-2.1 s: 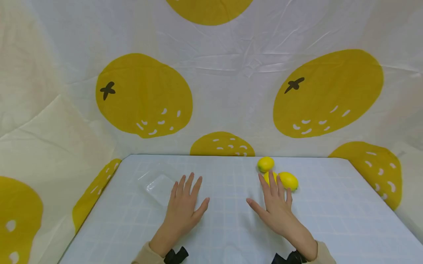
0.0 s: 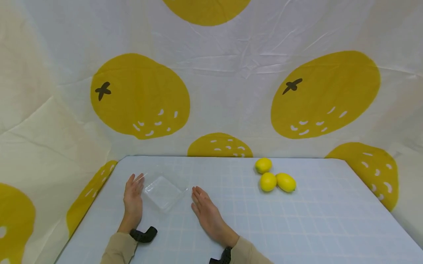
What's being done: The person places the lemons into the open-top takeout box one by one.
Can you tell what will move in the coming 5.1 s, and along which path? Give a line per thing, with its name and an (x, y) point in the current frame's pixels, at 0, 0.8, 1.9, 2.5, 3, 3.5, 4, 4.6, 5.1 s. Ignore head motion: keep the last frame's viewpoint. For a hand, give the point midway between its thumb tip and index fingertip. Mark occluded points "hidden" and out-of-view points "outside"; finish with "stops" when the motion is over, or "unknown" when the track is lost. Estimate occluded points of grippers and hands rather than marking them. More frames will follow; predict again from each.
clear plastic takeout box: (160, 189) (162, 189) (171, 187) (182, 189) (188, 189) (196, 192) (207, 194) (214, 195) (217, 197)
left hand: (130, 180) (132, 180) (143, 178) (154, 180) (160, 180) (168, 181) (182, 179) (194, 176) (195, 177)
right hand: (197, 192) (188, 194) (200, 193) (211, 195) (218, 197) (226, 202) (238, 208) (244, 211) (243, 212)

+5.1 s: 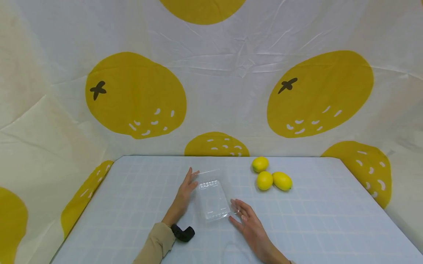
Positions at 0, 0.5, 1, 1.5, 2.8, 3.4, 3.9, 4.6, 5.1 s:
yellow lemon: (264, 181) (264, 181) (264, 181) (264, 181) (263, 181) (259, 183) (258, 186) (256, 185) (247, 174)
left hand: (192, 176) (200, 180) (200, 179) (195, 180) (203, 203) stops
right hand: (240, 211) (238, 211) (239, 209) (253, 204) (258, 183) (254, 185) (252, 186) (250, 185) (241, 173)

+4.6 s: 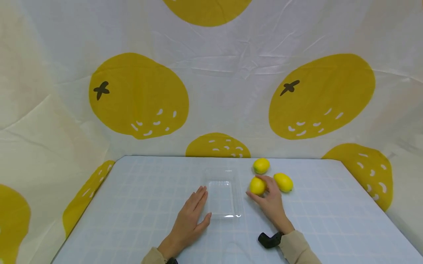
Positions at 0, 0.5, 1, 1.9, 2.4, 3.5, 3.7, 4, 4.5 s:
yellow lemon: (258, 186) (249, 176) (227, 172) (215, 184) (214, 183) (219, 184) stops
right hand: (252, 186) (243, 174) (220, 172) (208, 187) (210, 185) (215, 181) (222, 176) (241, 166) (268, 169)

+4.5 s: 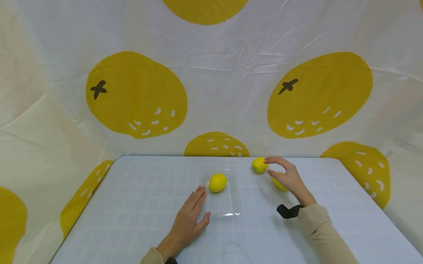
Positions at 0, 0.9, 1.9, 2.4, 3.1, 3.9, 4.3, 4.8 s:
yellow lemon: (281, 183) (277, 184) (267, 180) (250, 175) (228, 184) (226, 191) (227, 191) (225, 194)
right hand: (266, 168) (272, 185) (263, 181) (244, 175) (222, 184) (219, 192) stops

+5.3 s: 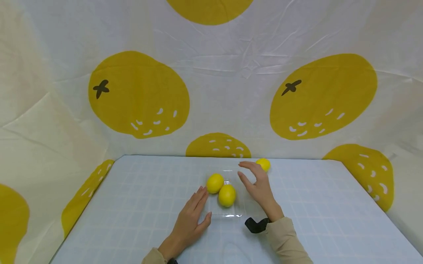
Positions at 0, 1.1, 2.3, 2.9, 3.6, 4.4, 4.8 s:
yellow lemon: (263, 165) (261, 167) (260, 174) (249, 168) (217, 194) (214, 202) (214, 203)
right hand: (239, 170) (259, 166) (258, 173) (246, 168) (214, 196) (208, 205) (209, 206)

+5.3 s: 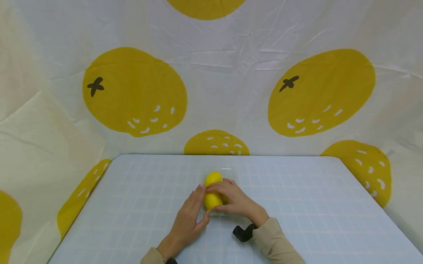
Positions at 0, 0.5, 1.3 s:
right hand: (207, 203) (206, 201) (214, 194)

